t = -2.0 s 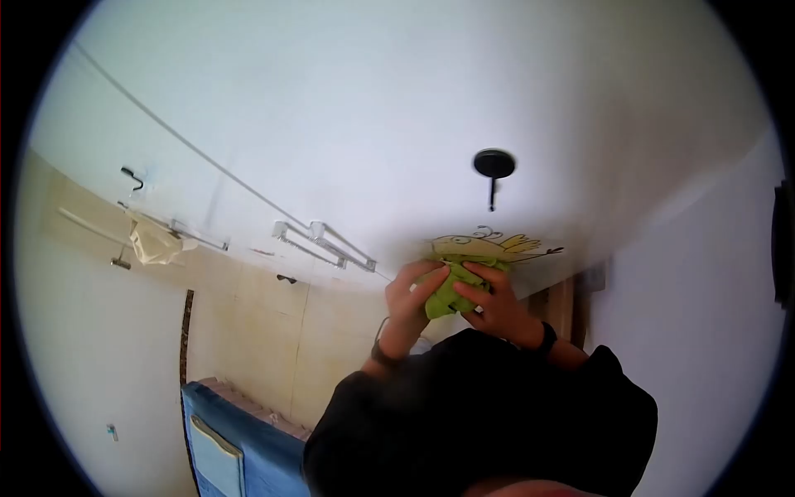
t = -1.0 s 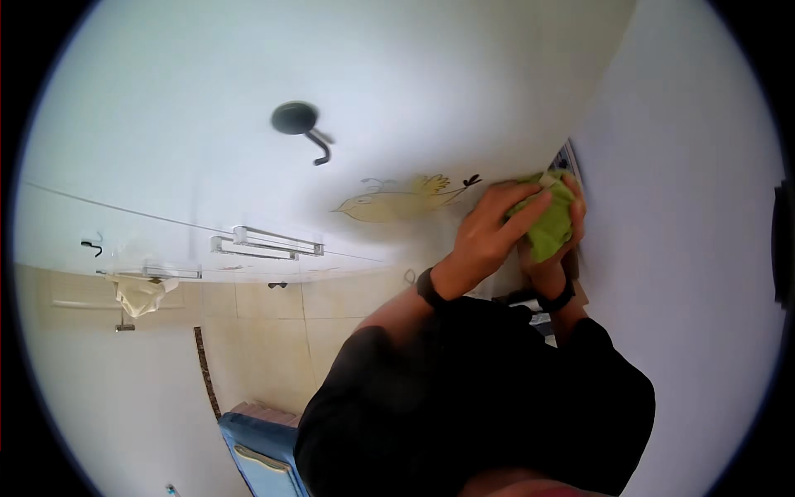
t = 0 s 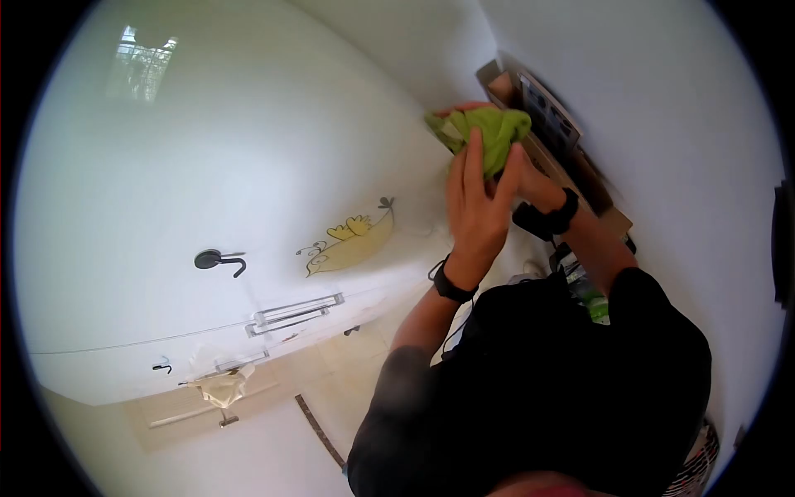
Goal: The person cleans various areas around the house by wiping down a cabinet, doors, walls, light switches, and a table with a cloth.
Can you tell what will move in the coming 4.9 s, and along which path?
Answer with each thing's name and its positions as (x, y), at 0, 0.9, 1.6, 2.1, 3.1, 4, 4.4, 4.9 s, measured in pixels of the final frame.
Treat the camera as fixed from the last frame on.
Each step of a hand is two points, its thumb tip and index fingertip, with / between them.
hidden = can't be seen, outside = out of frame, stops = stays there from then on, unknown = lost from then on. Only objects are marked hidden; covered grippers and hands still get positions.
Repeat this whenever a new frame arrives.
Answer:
green cleaning cloth: (487, 133) (489, 157) (499, 205) (352, 298) (270, 344) (306, 333) (272, 349) (301, 334)
left hand: (506, 170)/(499, 141) (527, 209)/(523, 167) (503, 245)/(500, 228) (363, 333)/(359, 329) (276, 358)/(267, 360) (306, 347)/(300, 344) (279, 356)/(270, 357) (300, 346)/(292, 345)

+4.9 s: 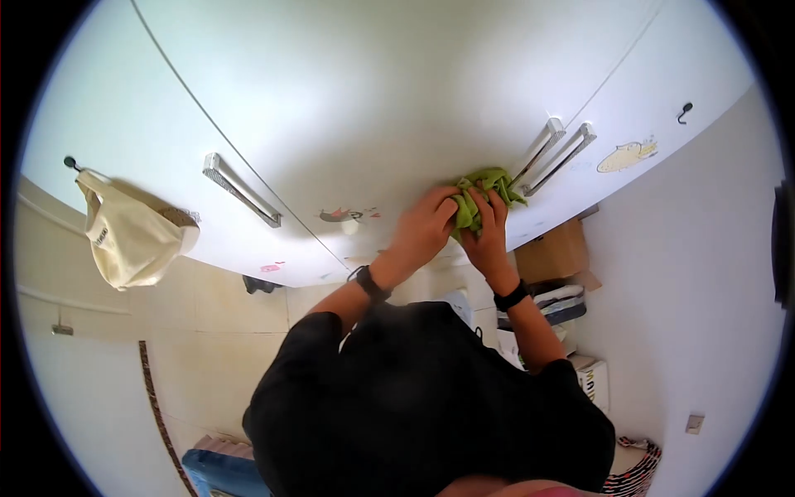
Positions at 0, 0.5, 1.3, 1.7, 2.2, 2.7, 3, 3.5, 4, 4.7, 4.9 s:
green cleaning cloth: (478, 198) (399, 148) (431, 223) (471, 159) (412, 220) (308, 211) (255, 189) (277, 222) (240, 189) (282, 241) (278, 257)
left hand: (450, 216)/(455, 205) (355, 182)/(352, 180) (401, 235)/(406, 226) (435, 184)/(435, 183) (380, 235)/(380, 229) (290, 247)/(285, 252) (247, 220)/(230, 214) (268, 238)/(257, 241) (229, 212)/(215, 207) (266, 255)/(263, 245) (264, 264)/(262, 254)
right hand: (466, 225)/(471, 192) (375, 185)/(376, 145) (430, 244)/(421, 220) (435, 177)/(466, 153) (397, 236)/(393, 222) (309, 248)/(289, 222) (253, 225)/(231, 210) (281, 242)/(256, 234) (233, 222)/(220, 206) (278, 259)/(268, 237) (277, 269)/(268, 245)

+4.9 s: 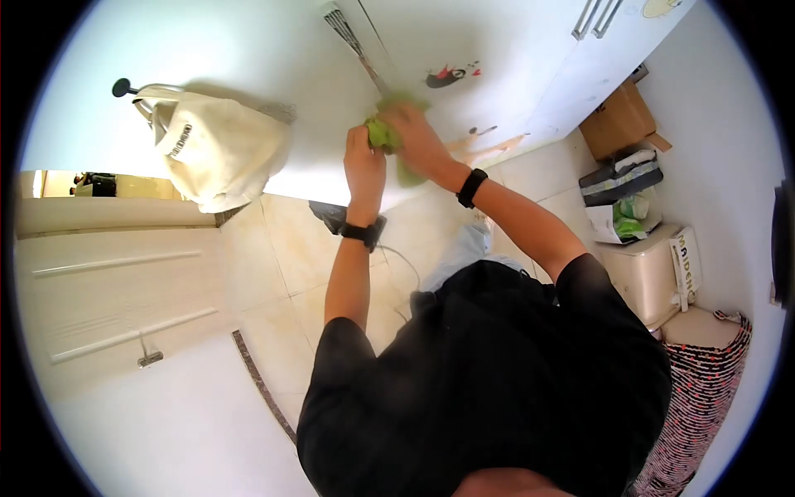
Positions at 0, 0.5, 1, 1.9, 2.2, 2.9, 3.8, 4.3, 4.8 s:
green cleaning cloth: (393, 129) (357, 136) (355, 152) (342, 139) (334, 112) (383, 165) (201, 198) (199, 192) (190, 192)
left hand: (377, 143)/(374, 132) (344, 146)/(339, 134) (337, 169)/(337, 158) (328, 173)/(323, 163) (324, 136)/(319, 113) (370, 177)/(366, 164) (200, 203)/(189, 209) (199, 194)/(185, 194) (185, 190)/(174, 190)
right hand: (393, 144)/(380, 118) (363, 147)/(345, 125) (360, 168)/(335, 149) (347, 153)/(321, 130) (339, 121)/(312, 98) (390, 173)/(374, 155) (212, 204)/(199, 188) (206, 198)/(195, 198) (201, 203)/(193, 188)

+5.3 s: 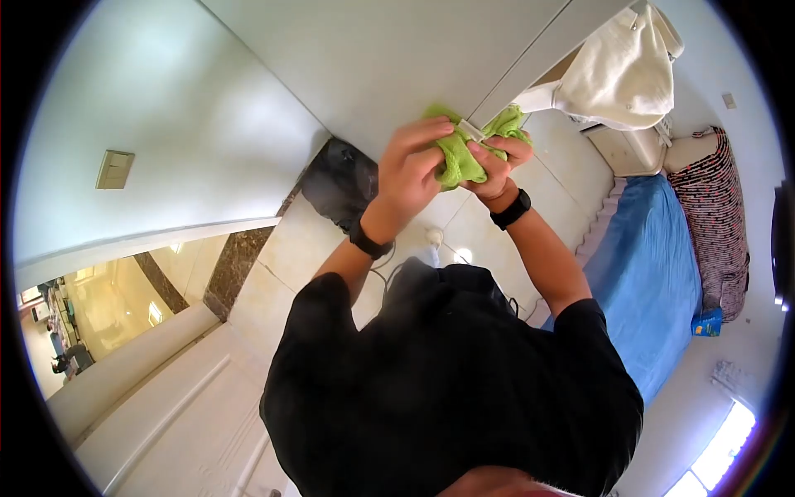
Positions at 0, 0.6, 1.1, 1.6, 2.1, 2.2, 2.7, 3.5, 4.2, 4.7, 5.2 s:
green cleaning cloth: (466, 147) (466, 146) (430, 172) (289, 74) (226, 0) (260, 16) (385, 134) (339, 91) (258, 31) (387, 146) (286, 105)
left hand: (450, 148)/(443, 148) (436, 116)/(452, 118) (413, 155)/(428, 145) (278, 76)/(276, 58) (220, 4)/outside (245, 19)/(230, 11) (358, 121)/(354, 119) (320, 90)/(319, 74) (248, 27)/(237, 24) (369, 125)/(364, 122) (267, 112)/(266, 106)
right hand: (443, 163)/(459, 146) (467, 144)/(490, 119) (446, 178)/(453, 152) (298, 84)/(284, 57) (239, 14)/outside (280, 30)/outside (389, 146)/(396, 119) (348, 110)/(334, 72) (274, 68)/(260, 18) (396, 150)/(420, 144) (307, 118)/(293, 95)

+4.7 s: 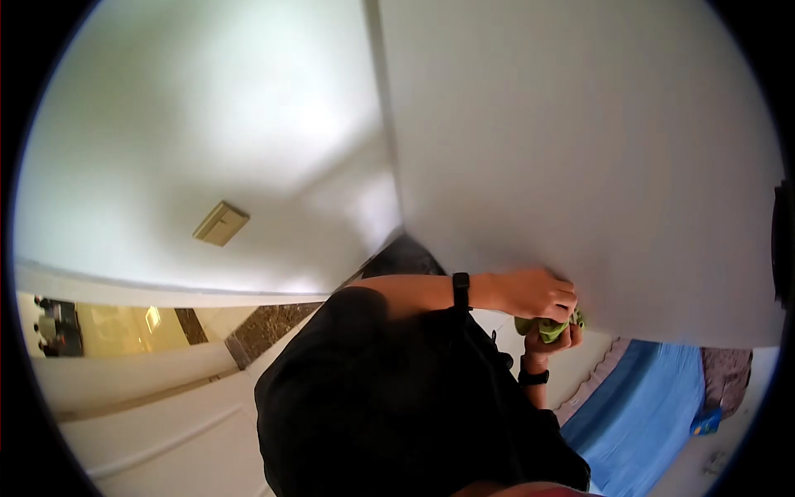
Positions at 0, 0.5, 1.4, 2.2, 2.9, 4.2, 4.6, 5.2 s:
green cleaning cloth: (549, 324) (466, 257) (180, 240) (195, 227) (314, 206) (231, 265) (292, 221) (254, 267)
left hand: (553, 316)/(551, 313) (449, 259)/(452, 255) (186, 248)/(167, 249) (196, 239)/(181, 229) (304, 217)/(302, 207) (231, 279)/(223, 273) (283, 235)/(281, 225) (250, 276)/(246, 269)
right hand: (539, 317)/(565, 322) (473, 269)/(473, 249) (194, 255)/(168, 239) (202, 233)/(182, 214) (320, 212)/(316, 194) (241, 279)/(225, 264) (302, 229)/(293, 209) (263, 273)/(248, 255)

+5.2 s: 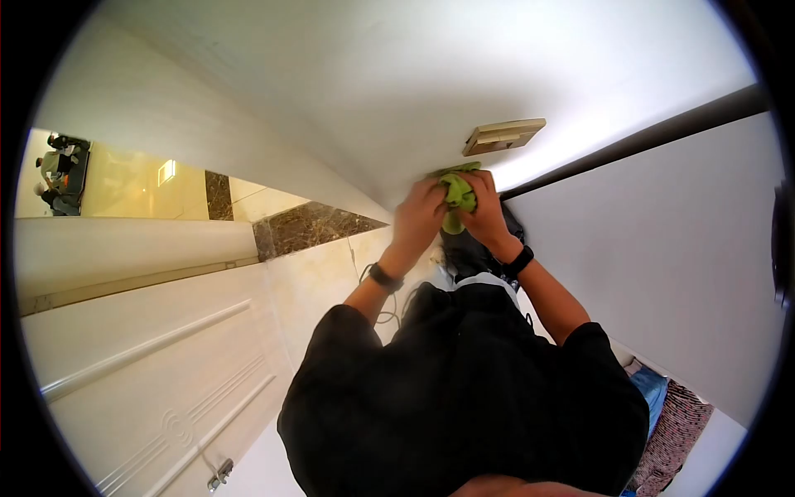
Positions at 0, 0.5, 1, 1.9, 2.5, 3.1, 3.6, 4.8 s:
green cleaning cloth: (457, 193) (344, 205) (313, 211) (347, 348) (211, 428) (176, 471) (164, 442) (170, 440)
left hand: (443, 202)/(446, 191) (334, 213)/(323, 215) (296, 215)/(284, 211) (335, 347)/(333, 342) (217, 432)/(207, 428) (185, 471)/(180, 478) (169, 445)/(164, 453) (176, 447)/(169, 450)
right hand: (460, 205)/(458, 174) (348, 224)/(327, 198) (321, 222)/(299, 190) (351, 344)/(346, 332) (218, 428)/(202, 422) (184, 468)/(179, 475) (175, 437)/(168, 444) (180, 436)/(173, 439)

